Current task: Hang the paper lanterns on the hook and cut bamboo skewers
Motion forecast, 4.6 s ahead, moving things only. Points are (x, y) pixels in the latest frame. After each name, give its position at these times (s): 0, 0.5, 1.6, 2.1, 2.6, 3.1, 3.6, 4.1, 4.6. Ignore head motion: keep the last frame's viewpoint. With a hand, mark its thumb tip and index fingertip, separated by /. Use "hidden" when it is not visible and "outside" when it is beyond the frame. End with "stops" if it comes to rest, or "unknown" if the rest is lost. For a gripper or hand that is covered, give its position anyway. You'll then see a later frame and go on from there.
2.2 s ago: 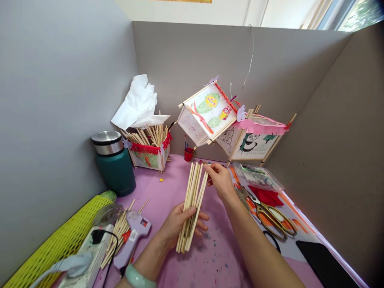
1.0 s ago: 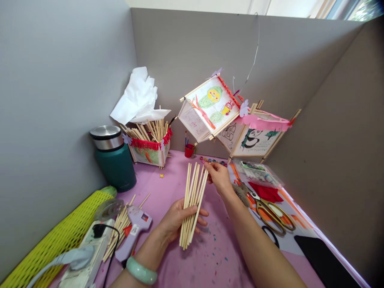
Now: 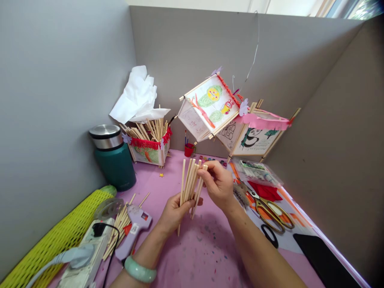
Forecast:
bundle of bamboo skewers: (190, 190) (190, 191) (195, 192) (177, 196) (177, 194) (177, 194) (177, 194) (191, 201) (186, 196)
single bamboo skewer: hidden hidden (210, 183) (163, 120) hidden hidden hidden hidden hidden
single bamboo skewer: hidden hidden hidden hidden hidden (138, 128) (191, 153) hidden hidden
left hand: (195, 199)/(197, 196) (195, 201)/(198, 198) (199, 205)/(201, 204) (184, 192)/(183, 194) (181, 189)/(184, 194) (181, 190)/(184, 194) (184, 190)/(186, 193) (196, 200)/(200, 203) (193, 198)/(196, 201)
right hand: (200, 171)/(203, 174) (200, 171)/(202, 174) (231, 151)/(228, 159) (182, 105)/(180, 110) (144, 117)/(149, 124) (139, 123)/(144, 122) (209, 121)/(208, 132) (204, 165)/(206, 175) (206, 167)/(202, 171)

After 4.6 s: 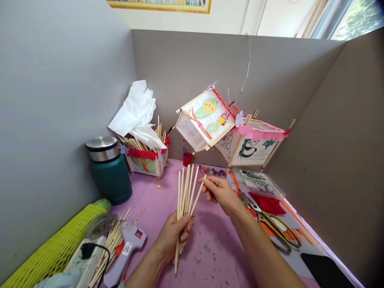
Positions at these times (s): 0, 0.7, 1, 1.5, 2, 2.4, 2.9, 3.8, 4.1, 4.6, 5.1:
bundle of bamboo skewers: (184, 211) (181, 212) (182, 214) (181, 213) (181, 213) (181, 216) (180, 211) (190, 222) (185, 220) (184, 218) (184, 216)
single bamboo skewer: (197, 198) (194, 198) (196, 199) (162, 141) (143, 136) hidden hidden hidden hidden hidden hidden
single bamboo skewer: hidden hidden hidden hidden hidden hidden (127, 124) (202, 215) (207, 184) (135, 130) hidden
left hand: (190, 213)/(193, 217) (188, 211)/(191, 218) (190, 212)/(193, 219) (187, 208)/(188, 219) (187, 207)/(189, 219) (188, 207)/(189, 218) (187, 209)/(189, 217) (199, 221)/(202, 227) (193, 215)/(194, 221) (192, 215)/(194, 223) (192, 214)/(194, 219)
right hand: (203, 179)/(199, 183) (202, 180)/(202, 189) (197, 183)/(197, 187) (180, 127)/(176, 133) (145, 130)/(150, 130) (128, 131)/(133, 135) (129, 86)/(129, 98) (213, 174)/(214, 182) (235, 151)/(230, 157) (137, 109)/(140, 115) (131, 140)/(131, 142)

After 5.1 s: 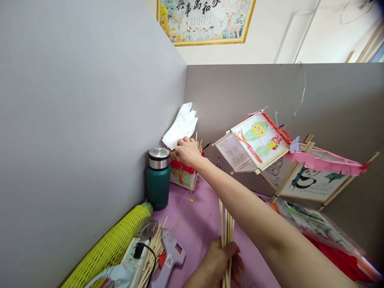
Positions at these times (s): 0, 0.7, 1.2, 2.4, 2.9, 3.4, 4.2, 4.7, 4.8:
bundle of bamboo skewers: (227, 242) (226, 241) (226, 240) (253, 262) (325, 251) (262, 231) (246, 253) (253, 282) (250, 286)
left hand: (239, 241)/(240, 249) (239, 243)/(238, 248) (237, 242)/(238, 248) (263, 272)/(264, 283) (266, 282)/(254, 247) (251, 257)/(244, 241) (271, 273)/(276, 279) (258, 264)/(265, 278) (258, 267)/(263, 277)
right hand: (179, 153)/(177, 154) (177, 151)/(175, 151) (177, 146)/(177, 147) (269, 227)/(258, 216) (294, 233)/(293, 245) (250, 239)/(251, 252) (236, 285)/(236, 283) (257, 243)/(239, 239) (248, 240)/(238, 239)

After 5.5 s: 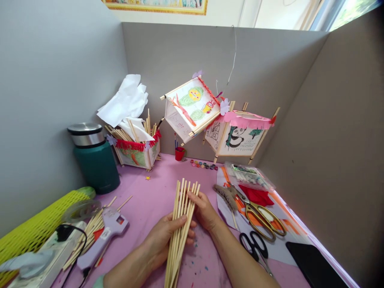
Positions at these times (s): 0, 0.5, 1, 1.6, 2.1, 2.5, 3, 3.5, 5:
bundle of bamboo skewers: (181, 228) (178, 231) (170, 221) (168, 220) (167, 216) stops
left hand: (188, 216)/(190, 217) (187, 216)/(190, 215) (180, 211)/(182, 208) (177, 207)/(180, 203) (177, 205)/(178, 203) (176, 204)/(179, 199) (174, 202)/(176, 198) (174, 201)/(176, 201) (175, 203)/(175, 196)
right hand: (188, 193)/(183, 196) (193, 187)/(186, 191) (193, 191)/(193, 179) (190, 192)/(189, 191) (173, 210)/(174, 211) (175, 208)/(174, 209) (181, 198)/(179, 199) (174, 208)/(172, 203) (179, 203)/(180, 200)

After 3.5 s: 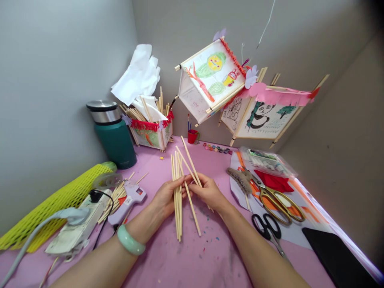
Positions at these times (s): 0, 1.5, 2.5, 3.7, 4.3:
right hand: (188, 185)/(186, 180) (193, 180)/(194, 178) (190, 176)/(191, 185) (191, 180)/(188, 180) (193, 178)/(193, 181)

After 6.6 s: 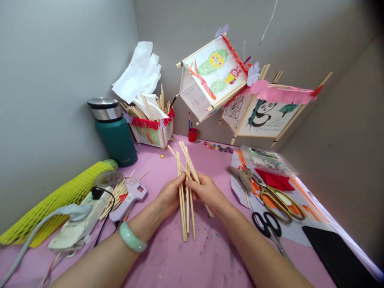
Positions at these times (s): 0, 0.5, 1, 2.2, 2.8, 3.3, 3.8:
bundle of bamboo skewers: (185, 190) (192, 177) (200, 169) (200, 171) (192, 173) (195, 170) (200, 166)
left hand: (187, 174)/(197, 175) (185, 172)/(193, 171) (182, 172)/(189, 162) (202, 193)/(200, 173) (196, 187)/(203, 177) (195, 184)/(202, 179) (189, 178)/(199, 176)
right hand: (186, 182)/(186, 184) (190, 173)/(188, 178) (191, 175)/(187, 176) (181, 188)/(179, 189) (180, 190)/(176, 190) (182, 186)/(180, 191) (184, 182)/(182, 189)

